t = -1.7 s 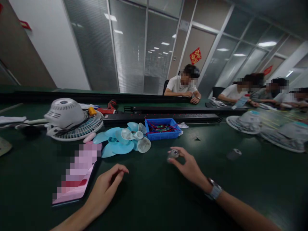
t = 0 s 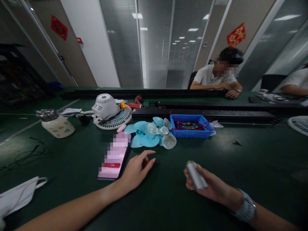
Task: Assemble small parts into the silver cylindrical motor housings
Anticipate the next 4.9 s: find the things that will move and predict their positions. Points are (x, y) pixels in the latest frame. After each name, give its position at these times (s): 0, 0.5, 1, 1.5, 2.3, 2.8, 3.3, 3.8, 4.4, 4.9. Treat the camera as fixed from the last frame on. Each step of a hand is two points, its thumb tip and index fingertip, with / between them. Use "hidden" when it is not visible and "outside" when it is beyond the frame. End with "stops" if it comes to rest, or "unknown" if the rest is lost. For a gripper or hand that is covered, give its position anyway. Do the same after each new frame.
silver cylindrical motor housing: (196, 175) (196, 175) (191, 190) (195, 174) (224, 142) stops
small black ring part: (157, 162) (157, 162) (157, 162) (157, 162) (157, 162) (156, 162) (229, 136) (225, 137) stops
left hand: (154, 160)/(155, 153) (154, 160)/(155, 153) (153, 161)/(155, 153) (153, 160)/(154, 155) (150, 159)/(145, 160) (149, 159)/(146, 160) stops
right hand: (196, 166)/(186, 168) (193, 161)/(181, 171) (188, 203)/(184, 196) (197, 163)/(190, 165) (221, 139)/(237, 139) (155, 164)/(154, 161) (233, 135)/(231, 134) (227, 137)/(225, 137) (228, 138)/(228, 136) (228, 139)/(228, 140)

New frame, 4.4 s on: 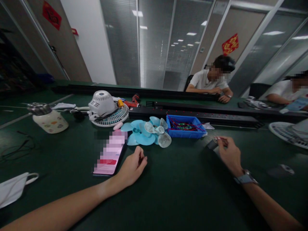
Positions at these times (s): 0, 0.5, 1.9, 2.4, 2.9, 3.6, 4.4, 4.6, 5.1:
silver cylindrical motor housing: (213, 144) (213, 144) (174, 178) (177, 176) (205, 148) (213, 146) stops
small black ring part: (216, 139) (216, 139) (172, 172) (155, 171) (155, 171) (155, 171) (200, 143) (219, 140) (216, 141)
left hand: (146, 158)/(143, 159) (146, 157)/(143, 159) (168, 170)/(172, 168) (151, 165)/(153, 152) (146, 158)/(148, 155) (142, 161)/(143, 169) stops
right hand: (218, 139)/(218, 137) (218, 140)/(218, 141) (168, 191)/(169, 174) (176, 184)/(171, 170) (204, 146)/(205, 143) (209, 145)/(217, 135) (201, 144)/(200, 142) (223, 140)/(221, 140) (217, 141)/(215, 141)

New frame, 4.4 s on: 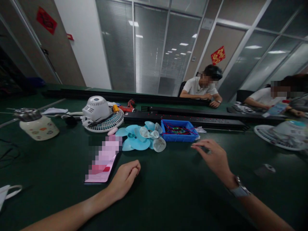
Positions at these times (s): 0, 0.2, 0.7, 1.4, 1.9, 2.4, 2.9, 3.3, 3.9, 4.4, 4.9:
silver cylindrical motor housing: (200, 149) (200, 149) (200, 149) (196, 156) (163, 191) (162, 190) (161, 190) (168, 188) (170, 181) (172, 183) (211, 151)
small black ring part: (192, 146) (209, 143) (206, 144) hidden hidden hidden hidden (146, 171) stops
left hand: (137, 167)/(137, 177) (137, 166)/(136, 176) (138, 166)/(135, 177) (140, 167)/(141, 173) (160, 189)/(166, 186) (159, 175)/(162, 178) (147, 169)/(150, 163) (141, 160)/(143, 158) (139, 163)/(143, 165) stops
right hand: (193, 147)/(192, 145) (212, 142)/(211, 143) (208, 144)/(206, 144) (191, 159)/(192, 151) (155, 205)/(161, 189) (154, 206)/(161, 189) (155, 206)/(158, 187) (165, 186)/(161, 181) (168, 179)/(162, 173) (168, 181)/(161, 176) (207, 150)/(208, 145)

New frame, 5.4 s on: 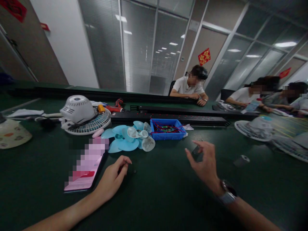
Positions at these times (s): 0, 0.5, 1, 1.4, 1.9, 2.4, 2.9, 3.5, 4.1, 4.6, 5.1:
silver cylindrical motor housing: (196, 152) (196, 152) (196, 152) (196, 152) (196, 152) (161, 172) (147, 189) (146, 186) (198, 145) stops
small black ring part: (135, 171) (133, 172) (199, 140) (200, 141) hidden hidden hidden hidden (134, 172) (134, 172) (143, 165)
left hand: (127, 164)/(130, 164) (128, 164)/(130, 163) (128, 163)/(130, 161) (128, 165)/(129, 163) (128, 164)/(130, 162) (130, 169)/(134, 165) (150, 187)/(153, 187) (135, 172)/(139, 167) (130, 162)/(130, 157) (128, 161)/(126, 164) (128, 161)/(124, 166)
right hand: (187, 150)/(192, 140) (133, 175)/(134, 171) (200, 140)/(200, 140) (200, 143)/(199, 144) (199, 145)/(198, 145) (159, 181)/(158, 165) (140, 204)/(142, 187) (140, 206)/(142, 184) (195, 143)/(197, 141) (189, 146)/(196, 134) (144, 166)/(145, 163)

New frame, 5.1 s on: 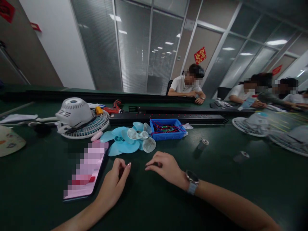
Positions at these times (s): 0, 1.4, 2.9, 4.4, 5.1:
silver cylindrical motor housing: (202, 145) (161, 186) (167, 177) (200, 145) (200, 145)
small black ring part: (146, 167) hidden (136, 177) (153, 165) (203, 140)
left hand: (131, 164)/(126, 169) (136, 173)/(134, 166) (131, 171)/(132, 165) (128, 169)/(130, 164) (130, 170)/(129, 162)
right hand: (147, 169)/(147, 165) (154, 207)/(151, 184) (161, 172)/(161, 172) (155, 167)/(152, 164) (205, 140)/(203, 139)

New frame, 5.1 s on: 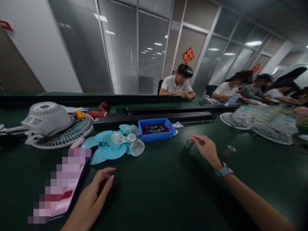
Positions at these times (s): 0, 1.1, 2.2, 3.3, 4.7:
silver cylindrical motor housing: (189, 143) (153, 177) (135, 198) (185, 149) (185, 149)
small black ring part: (192, 138) hidden hidden (118, 179) (191, 138)
left hand: (113, 178)/(114, 169) (118, 191)/(121, 178) (120, 179)/(122, 166) (108, 172)/(113, 164) (112, 173)/(114, 165)
right hand: (194, 138)/(191, 136) (152, 186)/(150, 171) (131, 208)/(131, 191) (172, 152)/(173, 141) (193, 140)/(192, 140)

